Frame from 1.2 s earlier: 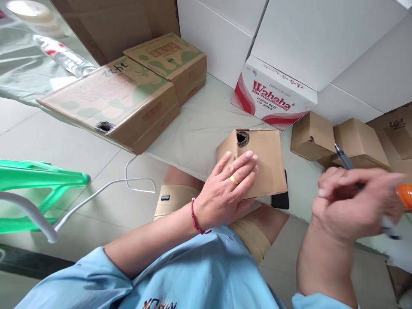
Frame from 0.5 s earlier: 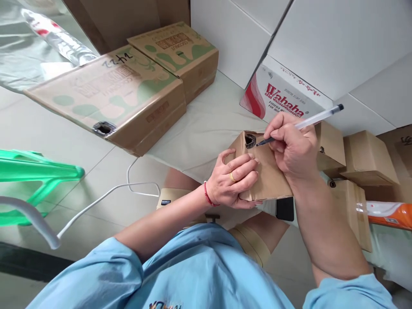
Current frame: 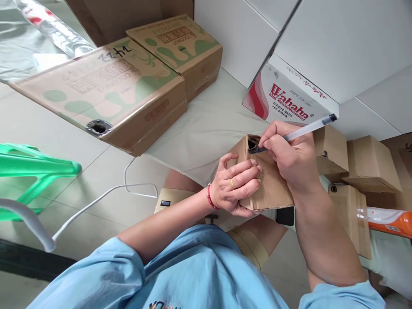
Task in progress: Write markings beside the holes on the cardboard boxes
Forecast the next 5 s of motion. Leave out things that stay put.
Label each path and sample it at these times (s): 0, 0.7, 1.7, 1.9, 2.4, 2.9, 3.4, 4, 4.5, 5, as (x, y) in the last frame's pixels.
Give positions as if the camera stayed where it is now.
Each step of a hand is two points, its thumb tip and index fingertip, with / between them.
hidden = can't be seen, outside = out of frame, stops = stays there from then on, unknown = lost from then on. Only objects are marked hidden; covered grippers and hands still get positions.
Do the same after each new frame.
small plain cardboard box with corner hole: (265, 173) (265, 173) (265, 173) (266, 174) (264, 174) (260, 167) (260, 167) (282, 194) (283, 209) (273, 161)
black gel pen: (294, 134) (302, 129) (300, 131) (297, 138) (296, 136) (351, 193) (266, 197) hidden hidden (278, 196)
left hand: (259, 215)/(260, 188) (259, 215)/(260, 189) (260, 215)/(263, 190) (260, 215)/(262, 189) (258, 216)/(259, 188) (239, 204)/(241, 174) (234, 200)/(226, 157) (264, 202)/(257, 170) (262, 209)/(268, 183) (264, 193)/(267, 156)
right hand: (262, 136)/(267, 151) (273, 126)/(271, 140) (272, 132)/(271, 145) (266, 139)/(266, 150) (266, 140)/(266, 150) (338, 164)/(326, 162) (271, 197)/(264, 187) (302, 208)/(284, 187) (302, 236)/(279, 210) (268, 222)/(260, 203)

